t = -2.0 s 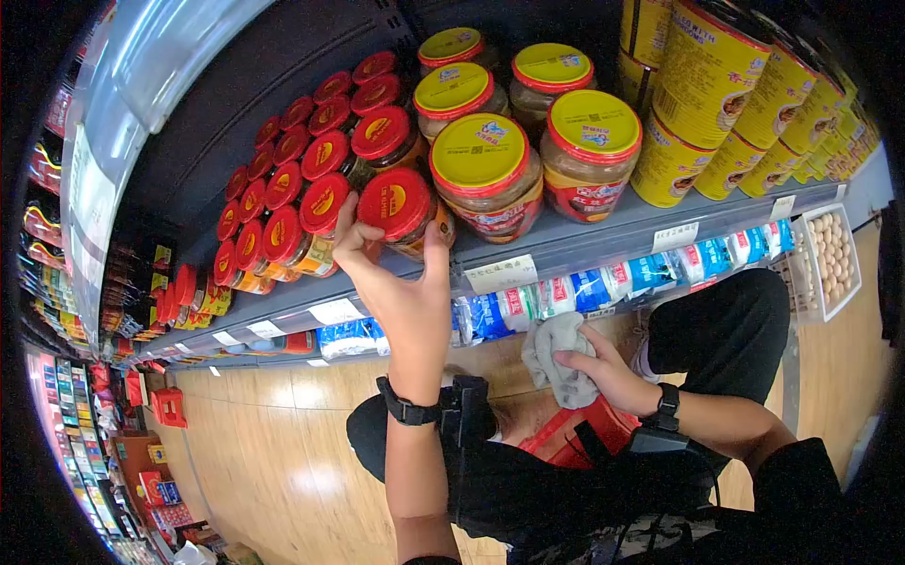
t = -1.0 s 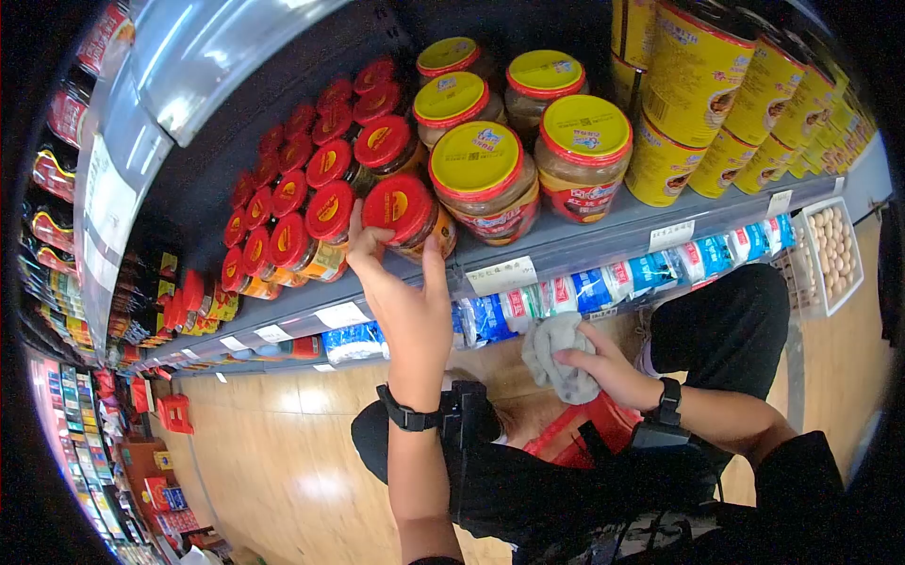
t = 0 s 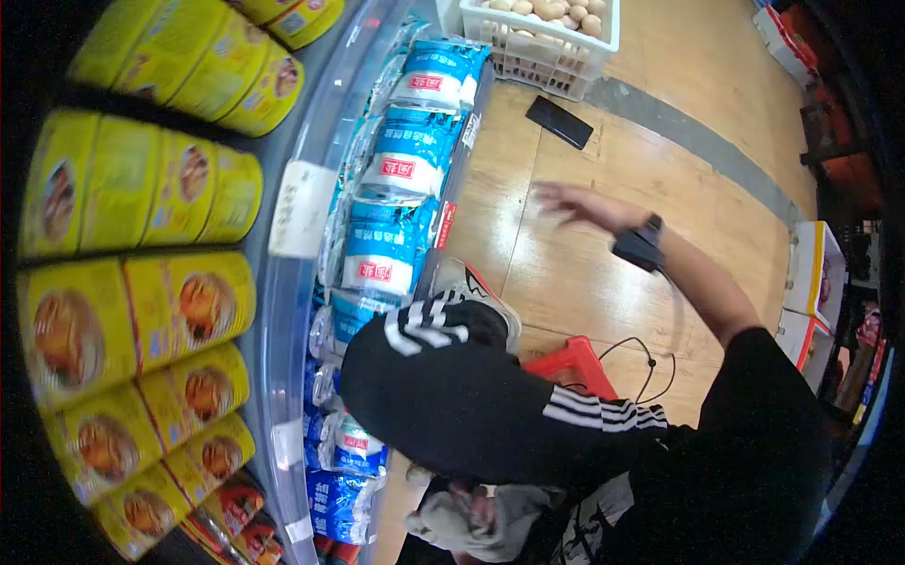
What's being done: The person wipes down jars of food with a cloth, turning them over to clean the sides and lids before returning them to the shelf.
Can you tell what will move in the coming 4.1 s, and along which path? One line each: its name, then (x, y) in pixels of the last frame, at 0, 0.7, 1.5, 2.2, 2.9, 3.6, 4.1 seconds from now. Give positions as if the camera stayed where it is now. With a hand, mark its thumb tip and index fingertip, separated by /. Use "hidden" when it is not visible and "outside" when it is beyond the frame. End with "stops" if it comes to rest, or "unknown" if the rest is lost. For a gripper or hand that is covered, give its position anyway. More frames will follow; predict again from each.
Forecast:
gray cloth: (478, 520) (488, 511) outside outside (355, 564) (356, 532) (359, 526)
red-lidded sauce jar with orange label: (260, 553) (260, 553) (260, 553) (260, 553) (252, 552) outside (359, 553)
left hand: (406, 437)/(416, 423) (418, 396)/(427, 383) (372, 543)/(366, 527) outside (270, 544)/outside outside (379, 554)/(345, 544)
right hand: (555, 190)/(536, 189) (559, 145)/(564, 112) (515, 243)/(511, 204) outside/(330, 564) (348, 563)/(334, 559) (342, 530)/(332, 521) (349, 534)/(342, 511)

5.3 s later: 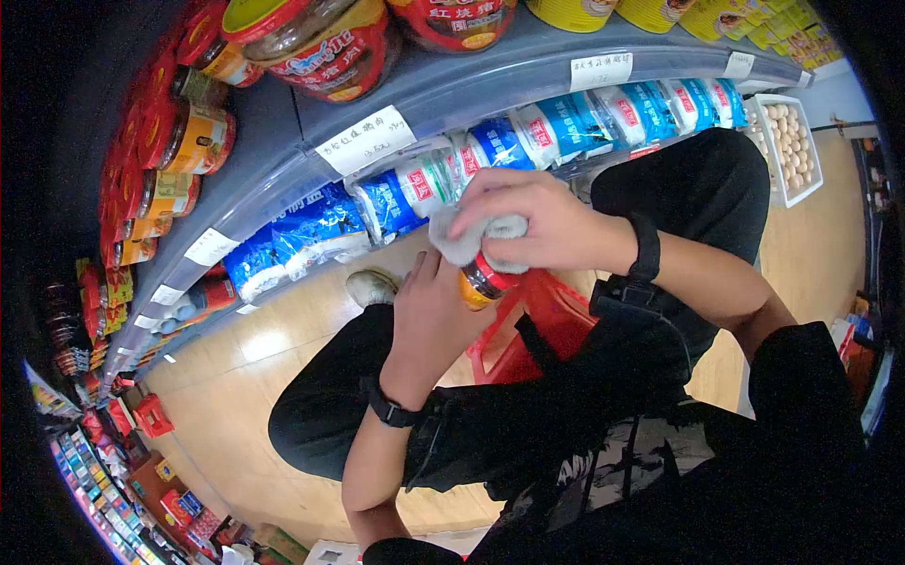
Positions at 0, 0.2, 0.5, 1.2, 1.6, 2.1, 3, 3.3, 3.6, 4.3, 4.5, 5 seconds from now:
gray cloth: (474, 236) (475, 244) (497, 240) (479, 245) (484, 220) (495, 222) (515, 242) (509, 238) (506, 231) (477, 257) (477, 255) (504, 220)
red-lidded sauce jar with orange label: (485, 278) (468, 278) (427, 249) (470, 276) (487, 276) (469, 278) (433, 263) (424, 258) (418, 248) (431, 250) (439, 253) (477, 260)
left hand: (498, 297)/(467, 238) (495, 289)/(455, 233) (460, 270)/(406, 220) (498, 279)/(448, 229) (507, 297)/(455, 243) (497, 323)/(449, 234) (459, 280)/(418, 214) (455, 265)/(413, 218) (448, 255)/(396, 217) (462, 266)/(384, 201) (433, 265)/(417, 197) (472, 289)/(446, 200)
right hand: (495, 246)/(461, 232) (499, 252)/(465, 242) (485, 248)/(463, 224) (491, 250)/(467, 233) (483, 216)/(466, 196) (486, 199)/(450, 195) (485, 218)/(452, 213) (483, 222)/(454, 209) (487, 235)/(458, 208) (495, 274)/(461, 232) (488, 274)/(461, 238) (501, 229)/(478, 204)

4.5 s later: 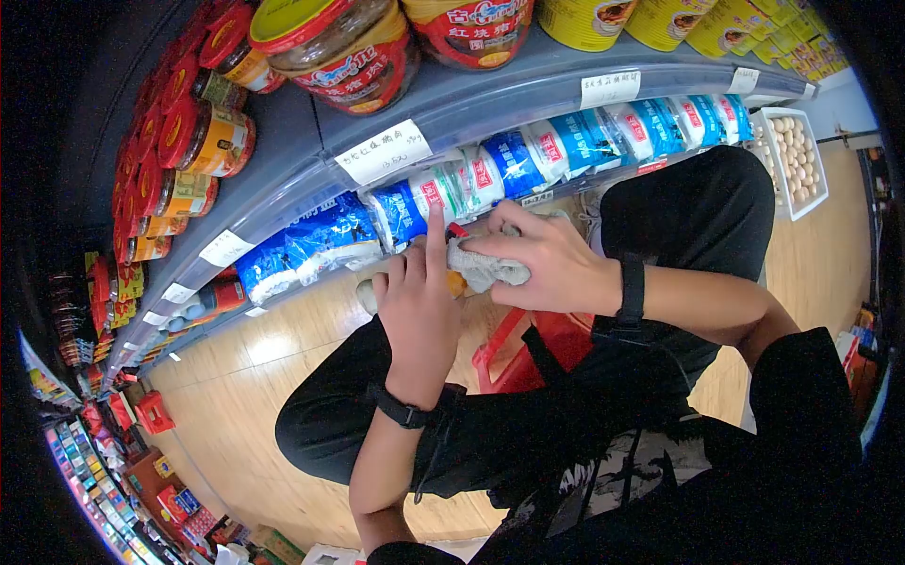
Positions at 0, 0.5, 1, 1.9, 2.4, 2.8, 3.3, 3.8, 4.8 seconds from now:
gray cloth: (488, 266) (515, 232) (507, 263) (513, 242) (520, 240) (500, 235) (520, 234) (521, 232) (517, 246)
red-lidded sauce jar with orange label: (451, 263) (487, 270) (451, 253) (465, 251) (474, 246) (447, 245) (464, 241) (471, 242) (467, 258)
left hand: (445, 274)/(432, 208) (482, 298)/(460, 212) (459, 257)/(429, 227) (477, 258)/(461, 230) (471, 254)/(466, 229) (452, 243)/(441, 223) (472, 252)/(457, 222) (464, 252)/(456, 226) (482, 263)/(468, 237)
right hand: (498, 284)/(473, 249) (511, 241)/(490, 217) (503, 285)/(474, 238) (502, 204)/(470, 209) (507, 204)/(477, 213) (493, 215)/(464, 198) (509, 204)/(477, 191) (509, 201)/(481, 187) (504, 216)/(475, 205)

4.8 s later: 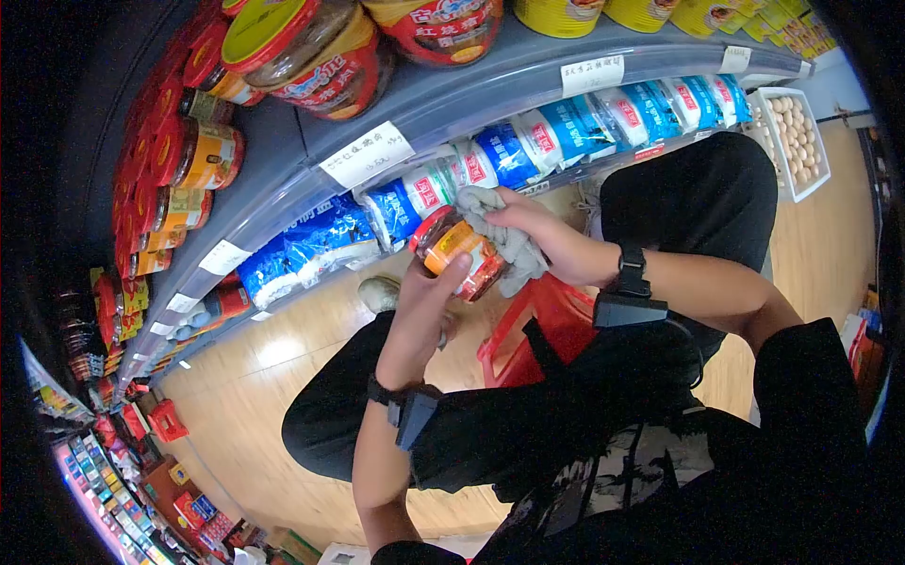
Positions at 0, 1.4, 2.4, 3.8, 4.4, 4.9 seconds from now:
gray cloth: (506, 240) (508, 246) (514, 252) (492, 249) (487, 262) (490, 282)
red-lidded sauce jar with orange label: (458, 254) (461, 250) (470, 262) (417, 248) stops
left hand: (472, 259)/(459, 233) (458, 245)/(452, 229) (468, 260)/(469, 242) (401, 228)/(413, 225) (407, 231)/(412, 225) (405, 234)/(406, 230)
right hand: (491, 211)/(463, 202) (491, 218)/(467, 212) (491, 228)/(465, 217) (478, 253)/(464, 224) (475, 269)/(468, 250) (473, 289)/(465, 274)

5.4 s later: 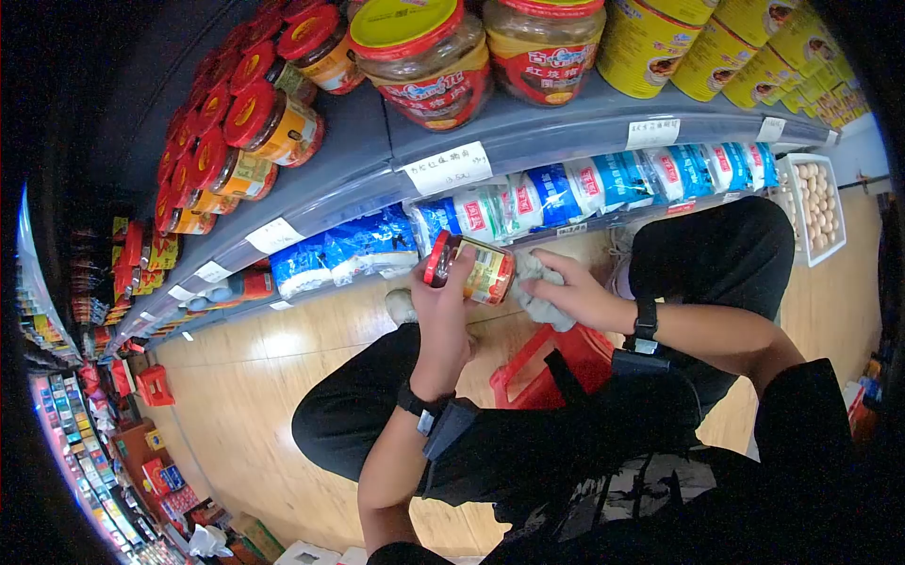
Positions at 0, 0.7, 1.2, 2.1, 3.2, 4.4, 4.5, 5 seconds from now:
gray cloth: (542, 292) (545, 256) (526, 244) (482, 253) (501, 237) (493, 224) (495, 226) (498, 232)
red-lidded sauce jar with orange label: (470, 268) (358, 232) (329, 102) (340, 95) (328, 88) hidden hidden (332, 96)
left hand: (467, 250)/(450, 251) (400, 231)/(292, 184) (369, 100)/(289, 59) (310, 117)/(304, 71) (308, 105)/(287, 65) (337, 27)/outside (333, 29)/(303, 11) (240, 7)/(219, 11)
right hand: (524, 286)/(514, 273) (538, 246)/(527, 237) (513, 238)/(507, 229) (465, 252)/(459, 237) (488, 230)/(485, 219) (482, 219)/(480, 207) (484, 220)/(481, 210) (486, 224)/(485, 213)

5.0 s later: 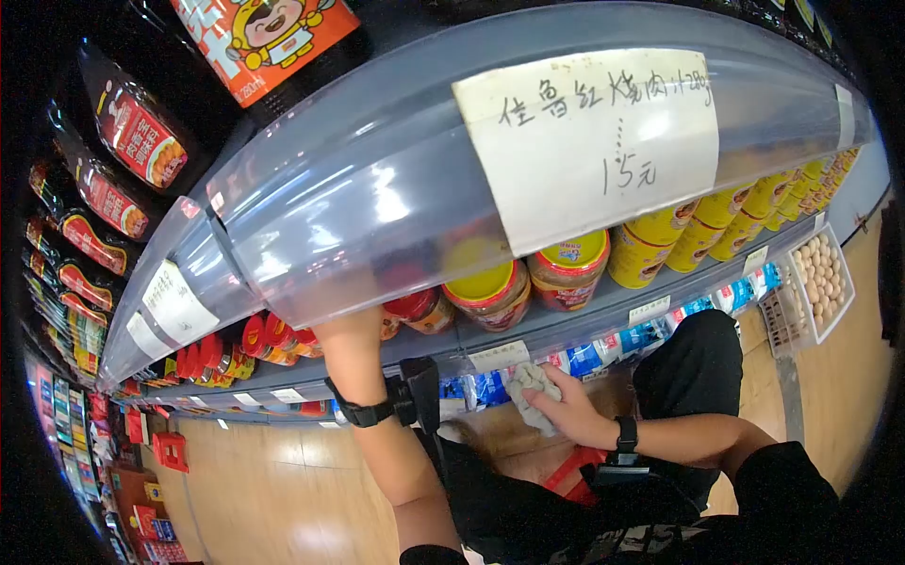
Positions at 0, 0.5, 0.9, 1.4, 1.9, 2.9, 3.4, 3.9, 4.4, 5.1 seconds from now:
gray cloth: (533, 397) (541, 414) (536, 452) (537, 430) (539, 454) (549, 447) (560, 448) (574, 432) (567, 416) (569, 436)
red-lidded sauce jar with orange label: hidden (386, 418) (479, 432) (490, 426) (496, 417) (509, 412) (547, 416) (554, 402) (521, 401) (553, 409)
left hand: (360, 236)/(338, 226) (312, 393)/(367, 366) (431, 419)/(467, 406) (451, 410)/(480, 404) (452, 401)/(482, 393) (469, 394)/(500, 390) (532, 391)/(534, 391) (568, 409)/(529, 374) (512, 401)/(523, 392) (549, 411)/(534, 384)
right hand: (525, 393)/(524, 383) (533, 401)/(521, 390) (524, 458)/(526, 443) (529, 428)/(525, 418) (527, 451)/(519, 444) (539, 445)/(530, 438) (564, 391)/(542, 399) (571, 379)/(545, 387) stops

